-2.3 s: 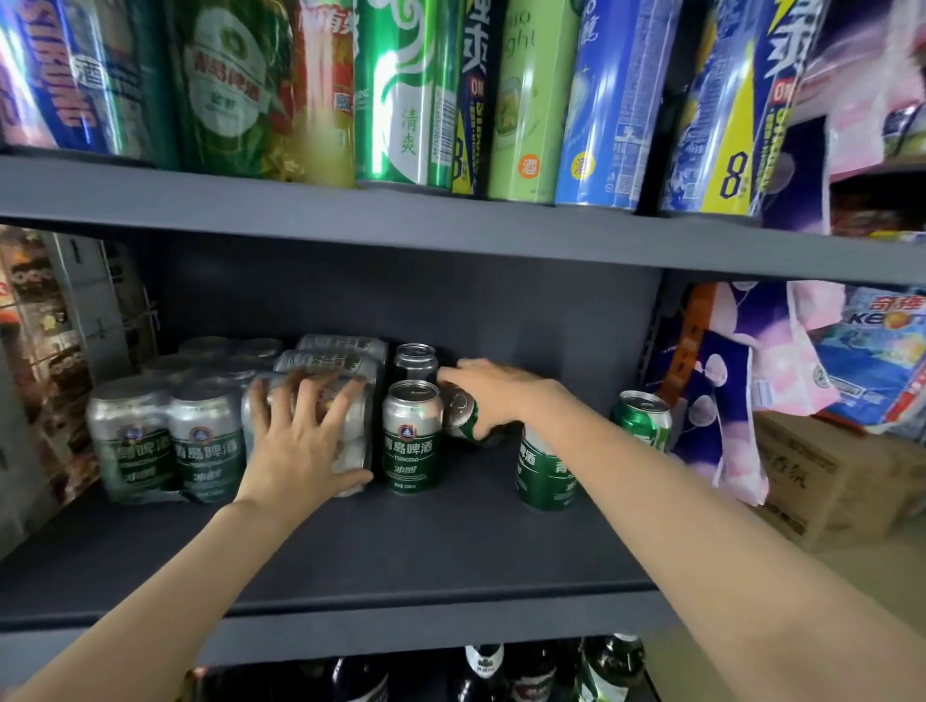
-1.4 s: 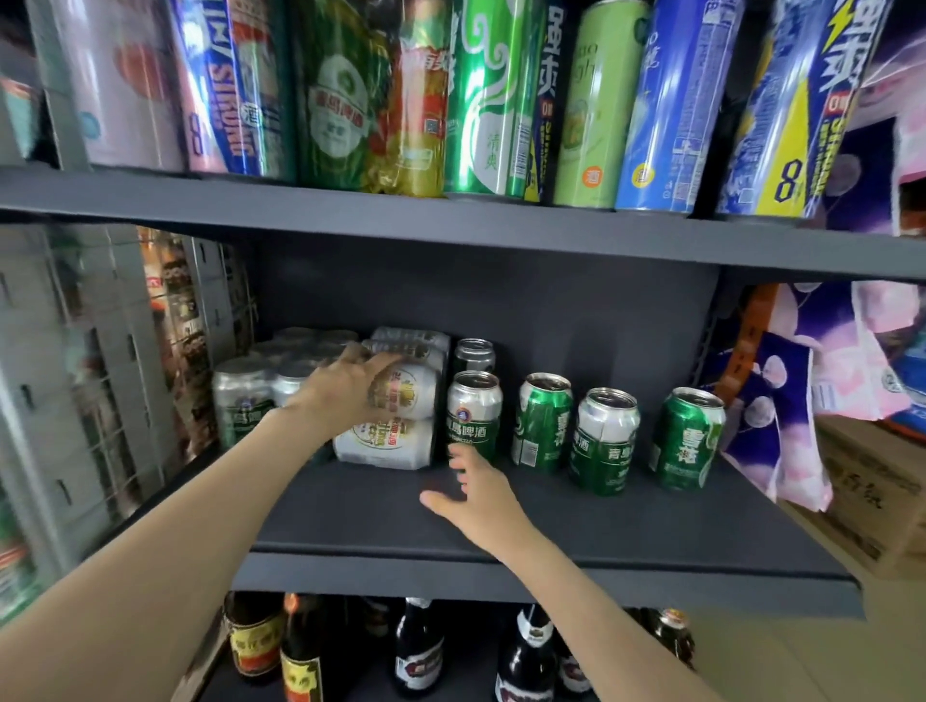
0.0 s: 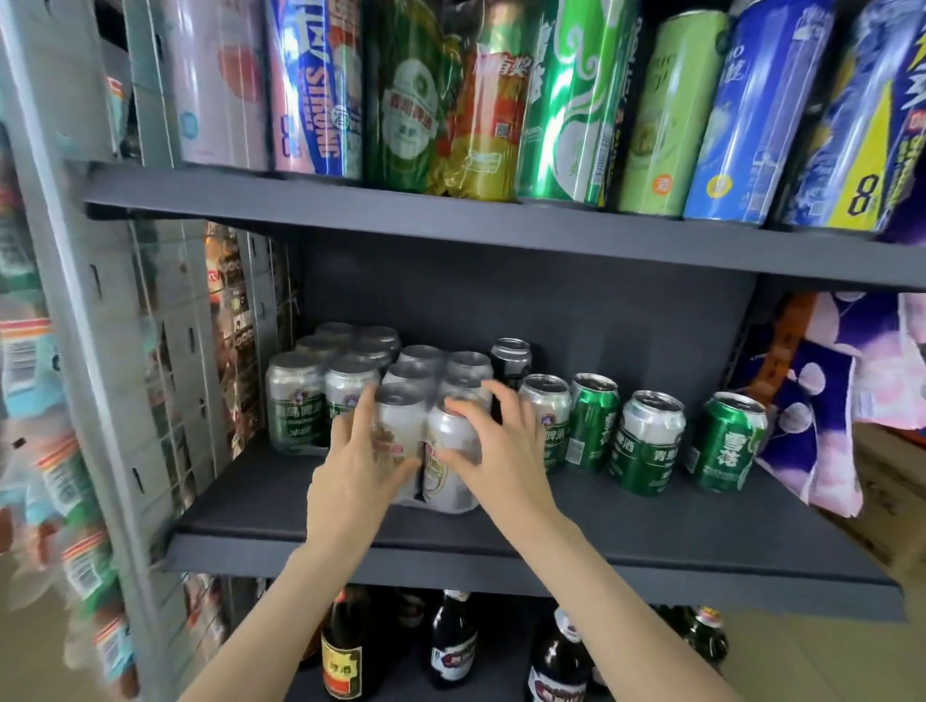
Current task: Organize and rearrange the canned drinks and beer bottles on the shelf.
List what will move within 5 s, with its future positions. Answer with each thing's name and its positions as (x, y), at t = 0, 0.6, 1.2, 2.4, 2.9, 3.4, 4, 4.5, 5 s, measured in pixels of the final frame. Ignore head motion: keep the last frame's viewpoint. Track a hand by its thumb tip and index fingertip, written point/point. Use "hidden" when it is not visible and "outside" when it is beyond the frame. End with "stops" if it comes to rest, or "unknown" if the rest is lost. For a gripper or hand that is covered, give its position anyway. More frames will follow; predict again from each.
shrink-wrapped pack of silver cans: (431, 431) (443, 396) stops
tall green Snow beer can: (574, 94) (574, 94) (574, 94) (532, 54) (493, 69) (470, 84) (475, 74) stops
blue and yellow Strong can: (605, 117) (605, 117) (605, 117) (605, 117) (605, 117) (585, 112) (595, 63) outside hidden
blue and pink Strong can: (314, 84) (314, 84) (314, 84) (314, 84) (314, 84) (314, 84) (326, 86) outside hidden
left hand: (420, 447)/(368, 373) (392, 433)/(396, 363) (552, 126)/(541, 20) (566, 145)/(487, 40) (539, 140)/(440, 60) (513, 145)/(411, 78) (372, 9)/outside outside unknown
right hand: (435, 441)/(443, 395) (481, 421)/(478, 368) (739, 138)/(765, 84) (668, 130)/(740, 28) (616, 112)/outside (557, 51)/outside (539, 49)/outside outside unknown

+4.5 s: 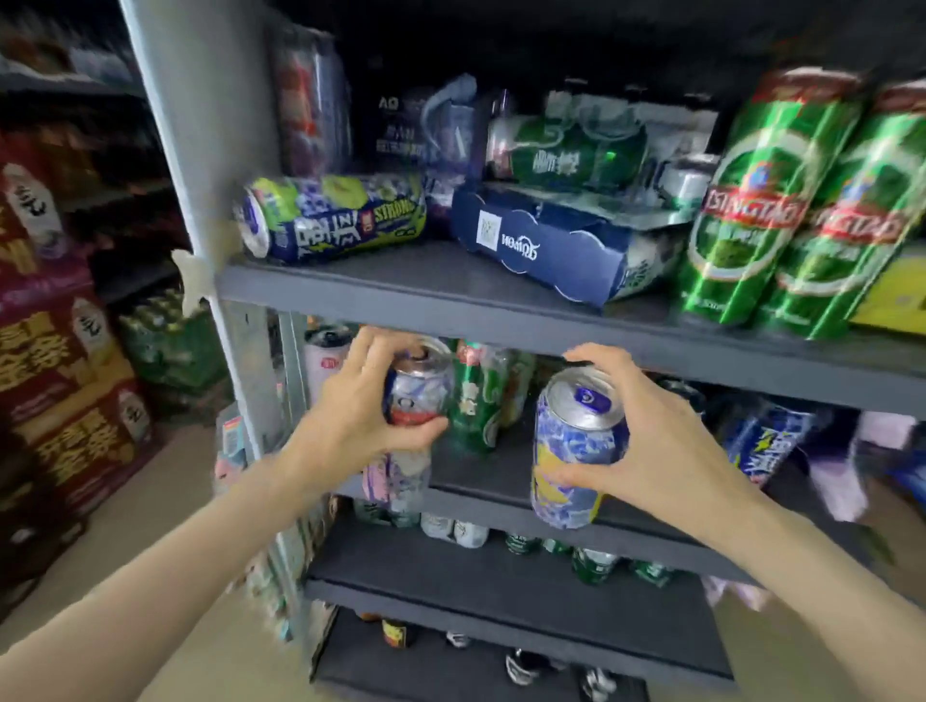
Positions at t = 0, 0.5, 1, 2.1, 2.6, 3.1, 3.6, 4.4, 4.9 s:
blue and yellow Strong can: (576, 449) hidden outside outside stops
blue and pink Strong can: (408, 427) outside outside outside stops
lime green and blue Strong can: (336, 214) (336, 214) (336, 214) (336, 214) (336, 214) (336, 214) (337, 208) (342, 198) (330, 191)
tall green Snow beer can: (567, 153) (567, 153) (567, 153) (567, 153) (567, 153) (567, 153) (570, 151) (485, 174) (470, 148)

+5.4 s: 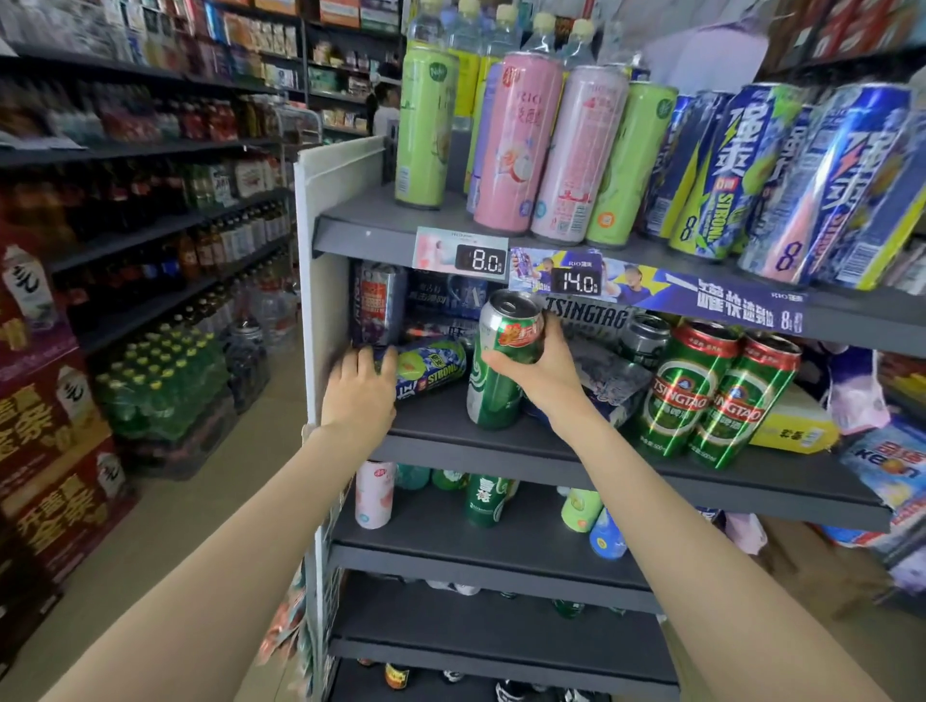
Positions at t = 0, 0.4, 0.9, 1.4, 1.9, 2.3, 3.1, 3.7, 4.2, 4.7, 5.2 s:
lime green and blue Strong can: (412, 369) (413, 372) (357, 458) (313, 466) (283, 491) (350, 415) (599, 110) (604, 134) (713, 139) outside (902, 214)
purple and blue Strong can: (379, 304) (379, 304) (379, 304) (383, 308) (417, 339) (537, 417) (738, 174) (714, 168) stops
left hand: (387, 394)/(388, 335) (412, 403)/(375, 360) (354, 460)/(335, 502) (295, 474)/(291, 506) (256, 551)/(291, 533) (345, 537)/(367, 428) (629, 194)/(573, 113) (632, 205)/(580, 126) (734, 212)/(680, 130) (889, 196)/(834, 140) (821, 254)/(763, 197)
right hand: (482, 352)/(522, 309) (478, 353)/(523, 316) (484, 377)/(498, 361) (363, 350)/(397, 326) (371, 392)/(407, 348) (483, 489)/(524, 409) (696, 194)/(766, 178) (670, 226)/(756, 176) (834, 168)/(842, 132) outside (888, 185)/outside

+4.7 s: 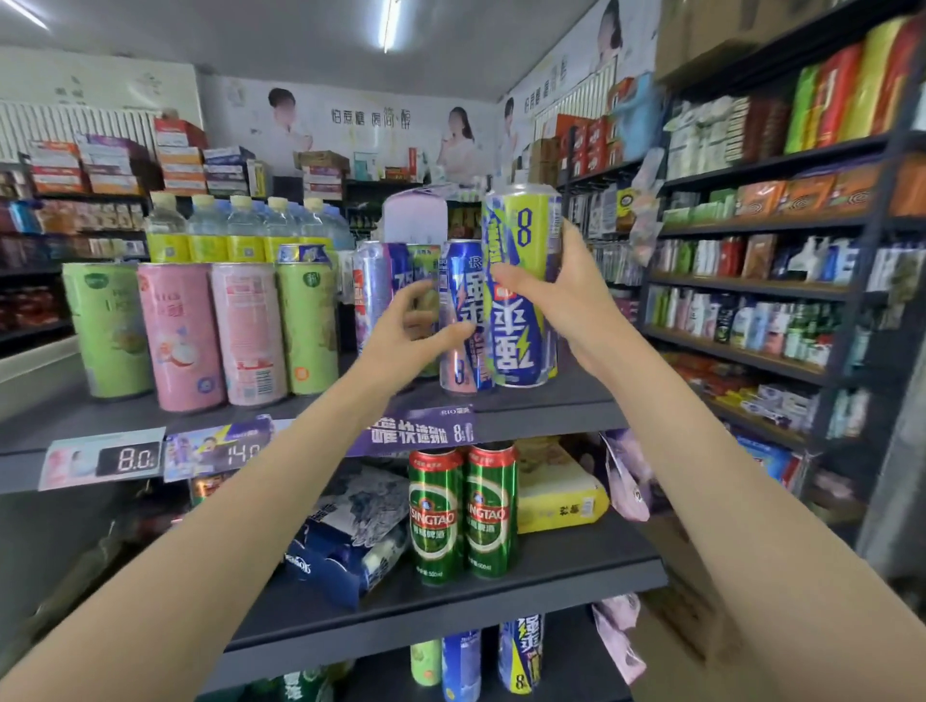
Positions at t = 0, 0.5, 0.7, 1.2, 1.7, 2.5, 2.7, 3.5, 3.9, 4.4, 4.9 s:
lime green and blue Strong can: (522, 287) (529, 321) (531, 322) (519, 314) stops
tall green Snow beer can: (205, 492) (205, 492) (205, 492) (205, 492) (205, 492) (226, 517) (226, 518) outside outside (325, 698) (320, 701)
left hand: (472, 324)/(439, 284) (486, 363)/(434, 326) (482, 360)/(429, 326) (479, 358)/(426, 324) (432, 390)/(428, 345) (264, 561)/(197, 524) (264, 568)/(217, 541) outside outside outside outside/(131, 701)
right hand: (481, 262)/(531, 222) (500, 306)/(558, 265) (490, 352)/(542, 291) (485, 344)/(551, 297) (502, 380)/(534, 324) (307, 584)/(325, 517) (270, 558)/(301, 495) outside outside/(337, 698) outside/(383, 652) outside

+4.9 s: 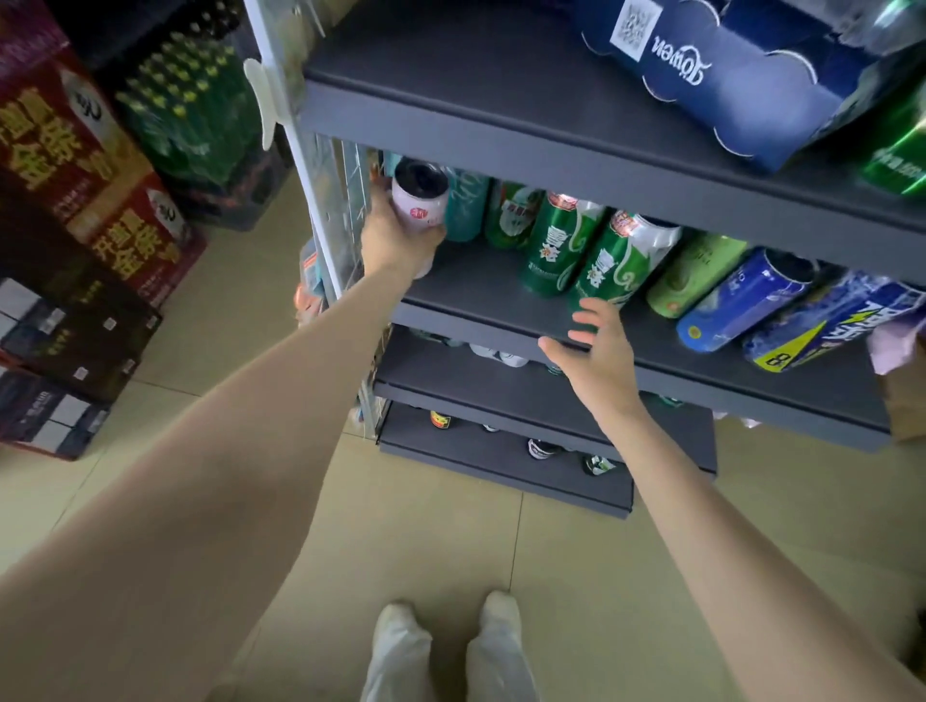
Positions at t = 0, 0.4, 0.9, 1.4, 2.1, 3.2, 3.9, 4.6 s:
left hand: (440, 228)/(394, 185) (431, 264)/(417, 172) unknown
right hand: (541, 336)/(576, 299) (509, 348)/(510, 265) unknown

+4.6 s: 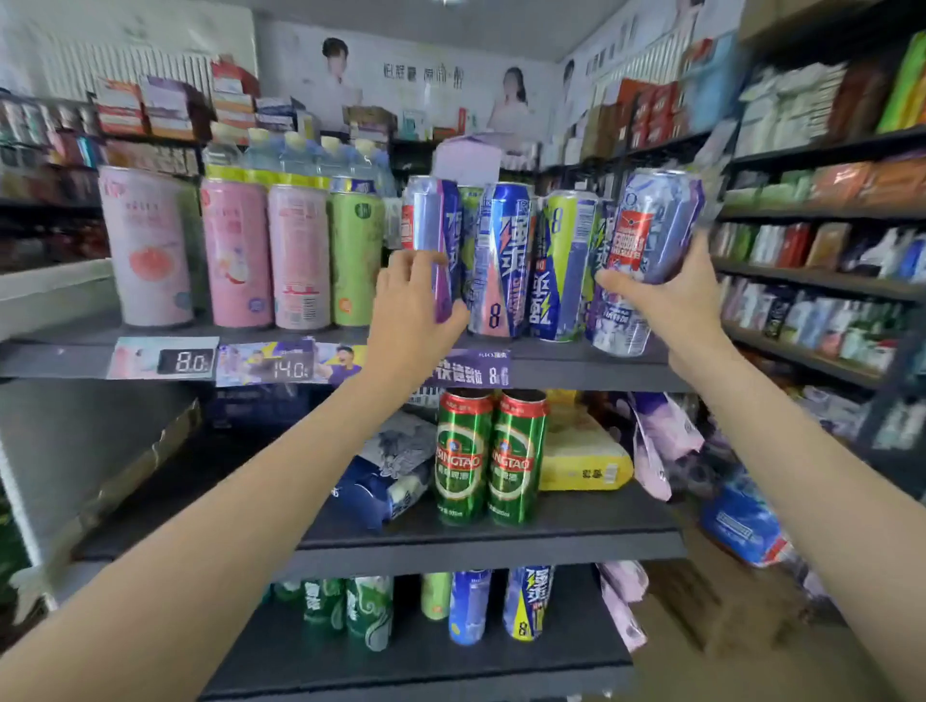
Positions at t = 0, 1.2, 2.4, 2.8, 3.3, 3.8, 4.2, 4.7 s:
purple and blue Strong can: (644, 262) (610, 294) (610, 294) (610, 294) (610, 294) (610, 294) (610, 294) hidden
tall green Tsingtao can with red rim: (463, 456) (461, 451) (184, 465) (169, 441) (154, 444) stops
tall green Tsingtao can with red rim: (517, 456) (525, 451) (297, 467) (271, 441) (261, 438) stops
short silver and green beer can: (453, 404) (453, 404) (453, 404) (453, 404) (453, 404) (464, 403) (477, 409) (500, 602)
left hand: (457, 300)/(442, 262) (481, 472)/(428, 432) (216, 477)/(161, 443) (196, 443)/(139, 423) (283, 507)/(283, 460) (329, 533)/(343, 466) (325, 536)/(341, 468) (348, 685)/(360, 630)
right hand: (593, 277)/(652, 240) (540, 486)/(555, 431) (264, 525)/(312, 462) (235, 479)/(289, 439) (439, 453)/(450, 422) (454, 416)/(476, 394) (461, 419)/(485, 402) (487, 637)/(511, 588)

